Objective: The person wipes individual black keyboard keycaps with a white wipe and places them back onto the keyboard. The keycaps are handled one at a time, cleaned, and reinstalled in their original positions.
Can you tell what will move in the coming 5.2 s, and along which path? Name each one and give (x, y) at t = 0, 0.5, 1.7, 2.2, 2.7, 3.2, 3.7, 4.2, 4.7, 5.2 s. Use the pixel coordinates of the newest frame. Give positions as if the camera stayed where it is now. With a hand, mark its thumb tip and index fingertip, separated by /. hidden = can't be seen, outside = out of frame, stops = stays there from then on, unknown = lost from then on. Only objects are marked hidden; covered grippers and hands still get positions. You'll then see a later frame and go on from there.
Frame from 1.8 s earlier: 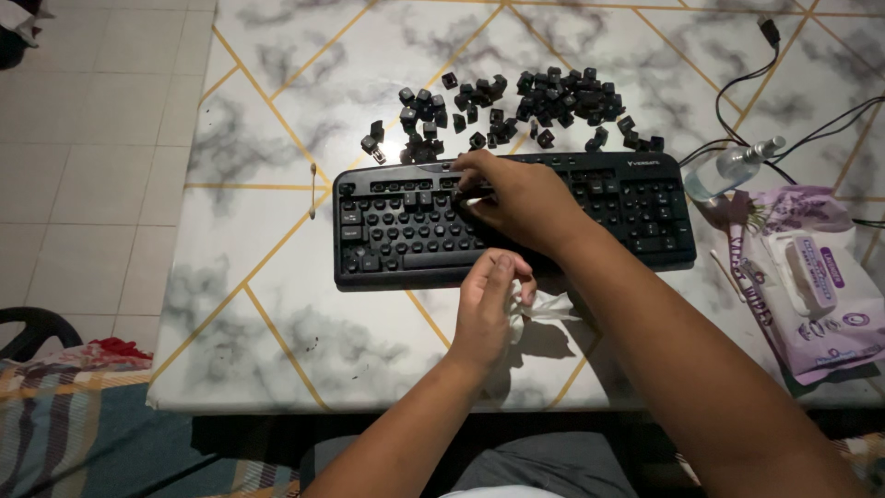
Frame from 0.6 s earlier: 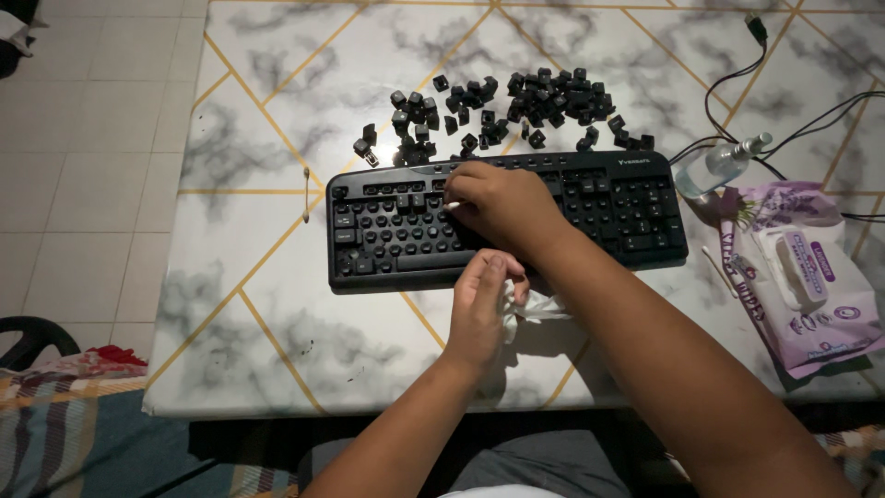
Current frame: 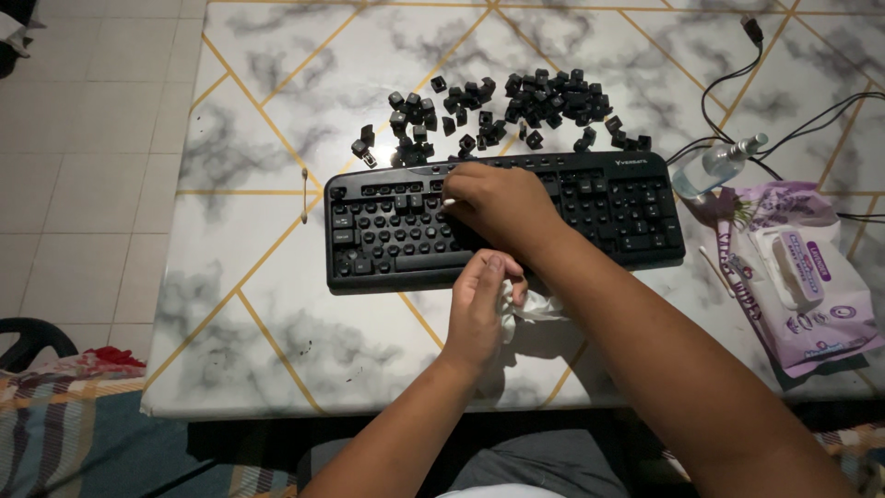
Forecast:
white wipe: (519, 310) (519, 310) (522, 302) (523, 305) (527, 304) (534, 306) (545, 311) (558, 322) (557, 319) (547, 299)
cotton swab: (449, 202) (450, 204) (568, 193) (628, 200) (636, 201) (631, 201) (625, 203) (595, 165) (544, 116) (621, 240)
left hand: (496, 260)/(516, 275) (495, 261)/(516, 276) (498, 257)/(518, 269) (501, 257)/(520, 263) (510, 260)/(525, 263) (516, 262)/(527, 266) (537, 279)/(541, 275) (558, 292)/(557, 289) (553, 288)/(554, 291) (535, 279)/(535, 266)
right hand: (448, 212)/(454, 198) (449, 209)/(454, 199) (554, 192)/(557, 172) (616, 204)/(623, 190) (637, 211)/(625, 196) (634, 209)/(623, 190) (630, 212)/(621, 191) (595, 166)/(583, 155) (528, 136)/(536, 123) (561, 234)/(557, 220)

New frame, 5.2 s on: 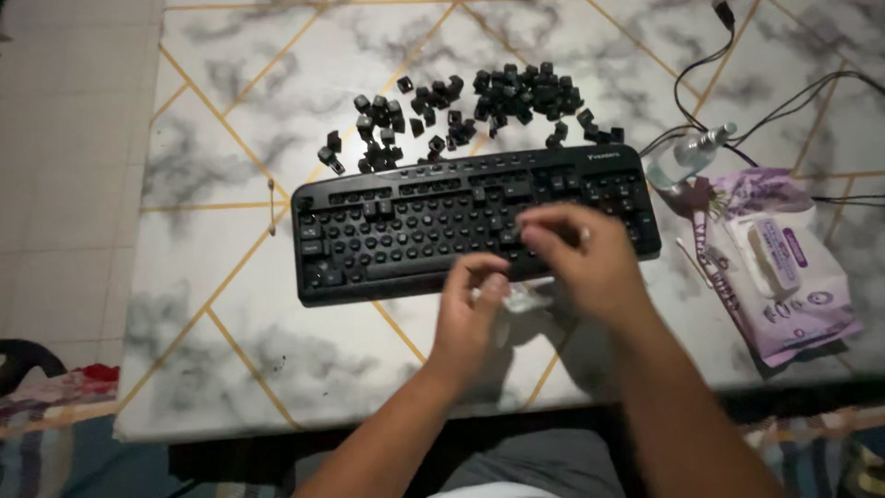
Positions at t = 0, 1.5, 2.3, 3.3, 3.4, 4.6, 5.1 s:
cotton swab: (584, 235) hidden (523, 279) hidden hidden (513, 275) (539, 269)
black keycap: (520, 228) (511, 280) hidden (491, 252) (497, 257) (507, 269) (516, 275)
left hand: (502, 279)/(502, 265) (497, 274)/(505, 271) (514, 285)/(522, 266) (478, 258)/(497, 241) (484, 261)/(503, 249) (498, 270)/(521, 264) (507, 277)/(524, 267)
right hand: (523, 232)/(521, 218) (542, 292)/(527, 272) (530, 292)/(535, 284) (531, 288)/(529, 278) (528, 287)/(528, 276) (535, 283)/(532, 273) (552, 279)/(546, 261)

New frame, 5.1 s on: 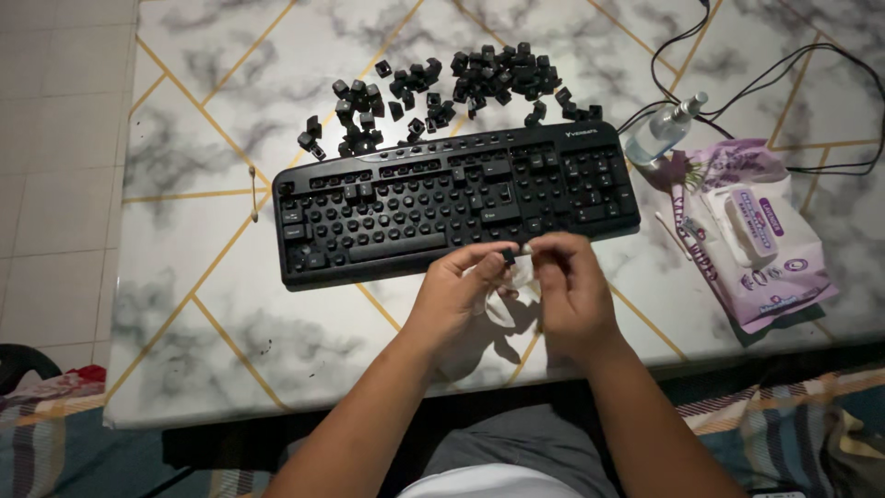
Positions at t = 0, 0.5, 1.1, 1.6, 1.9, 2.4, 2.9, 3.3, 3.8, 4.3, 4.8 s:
white wipe: (503, 296) (511, 299) (558, 272) (600, 249) hidden hidden hidden hidden hidden hidden hidden
cotton swab: (530, 249) (543, 263) (602, 182) (588, 183) (591, 180) (587, 191) (587, 202) (587, 179) (534, 136) (485, 98) (620, 172)
black keycap: (507, 257) (521, 257) (583, 181) hidden hidden hidden hidden hidden hidden hidden hidden
left hand: (498, 259)/(516, 250) (497, 261)/(521, 257) (562, 275)/(568, 268) (605, 253)/(603, 242) (608, 254)/(601, 241) (609, 258)/(598, 244) (608, 263)/(592, 251) (603, 261)/(590, 248) (598, 271)/(588, 260) (588, 279)/(588, 259) (594, 256)/(591, 247)
right hand: (542, 259)/(536, 241) (527, 275)/(528, 246) (591, 197)/(590, 170) (593, 195)/(587, 178) (591, 187)/(591, 175) (588, 195)/(588, 184) (589, 203)/(587, 196) (591, 187)/(597, 189) (507, 124)/(507, 104) (479, 114)/(480, 97) (557, 177)/(562, 153)

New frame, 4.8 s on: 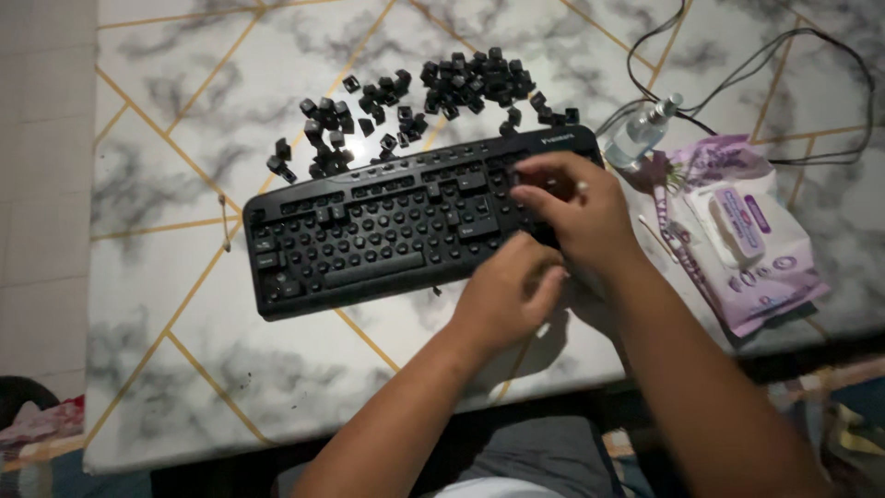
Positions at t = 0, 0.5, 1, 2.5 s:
white wipe: hidden (501, 253) (515, 270) (506, 272)
cotton swab: (581, 188) (578, 281) (582, 281) (559, 287)
black keycap: (514, 178) (515, 265) (523, 257) hidden
left hand: (560, 276)/(558, 266) (480, 267)/(492, 222) (508, 268)/(522, 239) (505, 261)/(506, 255)
right hand: (518, 197)/(522, 172) (514, 282)/(520, 255) (519, 274)/(531, 257) (517, 285)/(518, 263)

